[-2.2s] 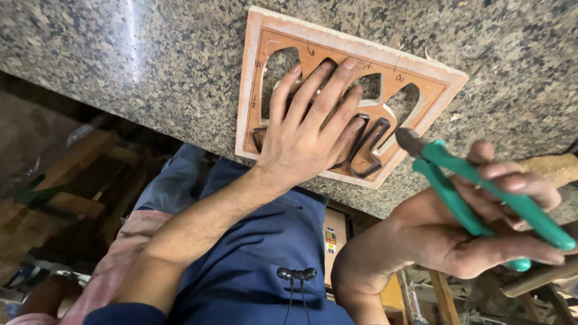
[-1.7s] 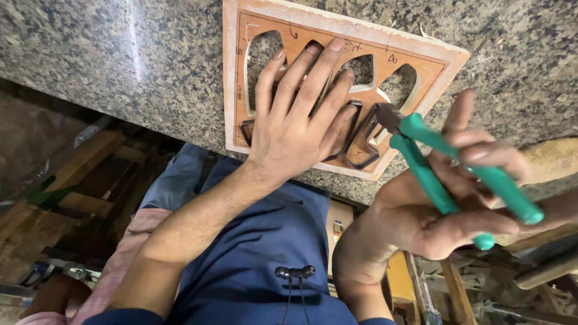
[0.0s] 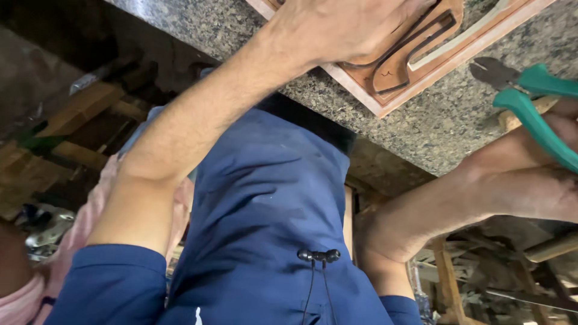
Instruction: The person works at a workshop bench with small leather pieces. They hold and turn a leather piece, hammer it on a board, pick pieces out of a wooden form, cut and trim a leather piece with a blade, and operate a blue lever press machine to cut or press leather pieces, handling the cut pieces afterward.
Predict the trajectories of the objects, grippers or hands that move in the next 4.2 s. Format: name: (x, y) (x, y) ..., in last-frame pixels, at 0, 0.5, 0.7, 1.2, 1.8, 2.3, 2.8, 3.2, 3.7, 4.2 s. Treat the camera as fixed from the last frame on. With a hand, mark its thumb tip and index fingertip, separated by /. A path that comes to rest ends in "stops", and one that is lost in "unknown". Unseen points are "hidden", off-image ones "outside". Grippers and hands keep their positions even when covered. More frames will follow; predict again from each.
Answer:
wooden die board with cutouts: hidden (422, 40) (430, 29) (438, 4) outside (424, 6) (415, 8) outside outside outside
green-handled cutting pliers: (533, 97) (551, 69) (567, 58) outside outside outside outside outside (572, 34) (572, 34)
right hand: outside/(570, 135) outside outside outside outside outside outside outside outside outside

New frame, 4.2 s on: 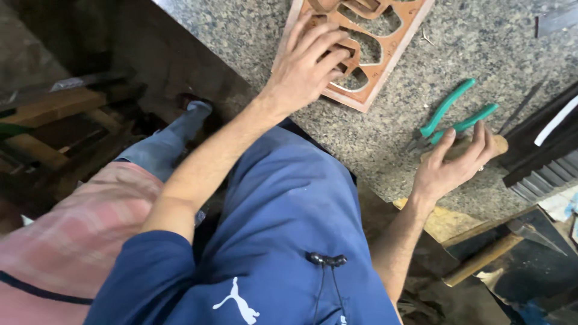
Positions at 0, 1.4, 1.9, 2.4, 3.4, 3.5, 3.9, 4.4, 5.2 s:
wooden die board with cutouts: (354, 36) (351, 28) (379, 34) (368, 39) (360, 74) (358, 74) (330, 77) (330, 149) (412, 6)
left hand: (339, 73)/(344, 54) (324, 106)/(337, 60) (328, 110)/(344, 44) outside/(348, 11) (277, 22)/(333, 42) (274, 20)/(329, 41) (250, 79)/(316, 54) (311, 213)/(331, 171) outside
right hand: (452, 130)/(480, 122) (416, 134)/(445, 131) (414, 134)/(438, 129) (413, 132)/(437, 129) (419, 140)/(439, 135) (420, 141)/(439, 136) (417, 139)/(438, 134) (422, 146)/(439, 142) (414, 163)/(438, 162)

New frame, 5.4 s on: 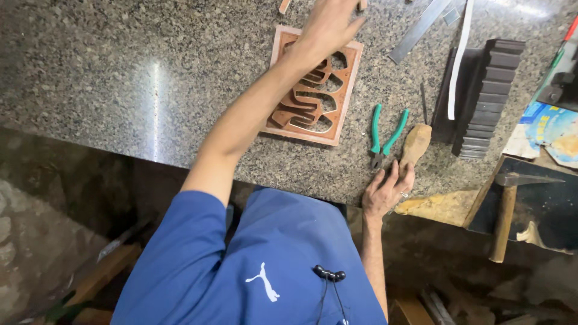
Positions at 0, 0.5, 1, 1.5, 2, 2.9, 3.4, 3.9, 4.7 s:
small curved brown template piece: (362, 5) (352, 33) (329, 151) (374, 167) (397, 172) (404, 162) (426, 160) (435, 150) (467, 153)
worn wooden mallet block: (415, 147) (415, 147) (411, 139) (405, 131) stops
right hand: (382, 171)/(396, 162) (382, 173)/(394, 164) (383, 164)/(388, 152) (404, 181)/(404, 173) (457, 198)/(455, 191) (558, 243)/(574, 243) outside outside outside

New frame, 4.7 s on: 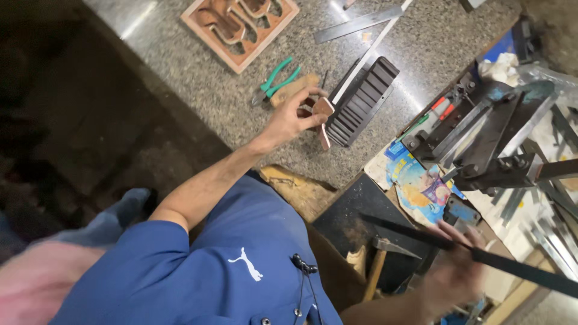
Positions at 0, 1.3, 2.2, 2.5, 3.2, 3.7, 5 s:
small curved brown template piece: (322, 117) (351, 128) (335, 144) (332, 143) (346, 160) (353, 158) (361, 166)
long dark steel strip: (474, 255) (377, 186) (369, 193) (366, 194) (360, 181) (372, 174) (380, 162)
left hand: (326, 120)/(325, 97) (341, 135)/(360, 120) (342, 151)/(355, 139) (339, 150)/(349, 136) (351, 152)/(363, 125) (350, 146)/(352, 125) (358, 172)/(362, 157)
right hand: (464, 251)/(471, 235) (374, 239)/(389, 219) (368, 246)/(382, 226) (366, 247)/(379, 226) (353, 238)/(368, 216) (352, 230)/(372, 210) (359, 194)/(385, 177)

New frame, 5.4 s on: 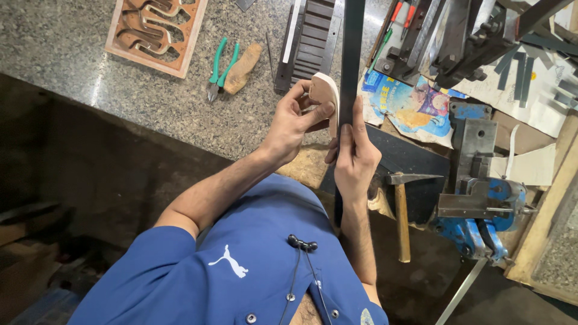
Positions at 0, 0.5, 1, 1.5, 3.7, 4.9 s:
small curved brown template piece: (326, 101) (325, 101) (297, 115) (289, 131) (289, 131) (357, 153)
long dark steel strip: (349, 90) (349, 94) (358, 119) (339, 128) (281, 31) hidden
left hand: (328, 106)/(326, 92) (328, 108)/(324, 96) (296, 123)/(299, 112) (375, 178)/(383, 170) (334, 37)/(331, 23) (352, 174)/(356, 162)
right hand: (346, 130)/(360, 98) (340, 142)/(361, 102) (362, 168)/(375, 135) (375, 187)/(378, 144) (486, 38)/(543, 35) (396, 188)/(408, 172)

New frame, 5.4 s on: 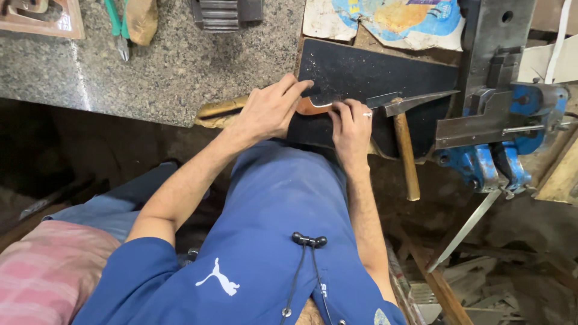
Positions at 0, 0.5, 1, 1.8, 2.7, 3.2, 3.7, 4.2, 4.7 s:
small curved brown template piece: (314, 107) (318, 107) (316, 111) (338, 90) (337, 88) (341, 78) stops
long dark steel strip: (230, 112) (230, 112) (250, 109) (274, 108) (267, 107) (366, 110) (394, 64) (394, 55) hidden
long metal lever of blue press: (464, 230) (464, 230) (464, 230) (464, 230) (464, 230) (464, 230) (439, 226) (435, 213) (468, 215)
left hand: (301, 104)/(309, 85) (304, 108)/(319, 96) (300, 106)/(313, 88) (312, 123)/(324, 114) (315, 120)/(327, 115) (371, 114)/(386, 111) (483, 53)/(499, 47) (477, 48)/(497, 42) (467, 117)/(490, 106)
right hand: (333, 111)/(338, 102) (329, 121)/(342, 100) (337, 121)/(337, 117) (339, 124)/(351, 108) (339, 121)/(337, 115) (430, 203)/(458, 204) (431, 266)/(439, 271) (424, 257)/(434, 256) (487, 212)/(483, 205)

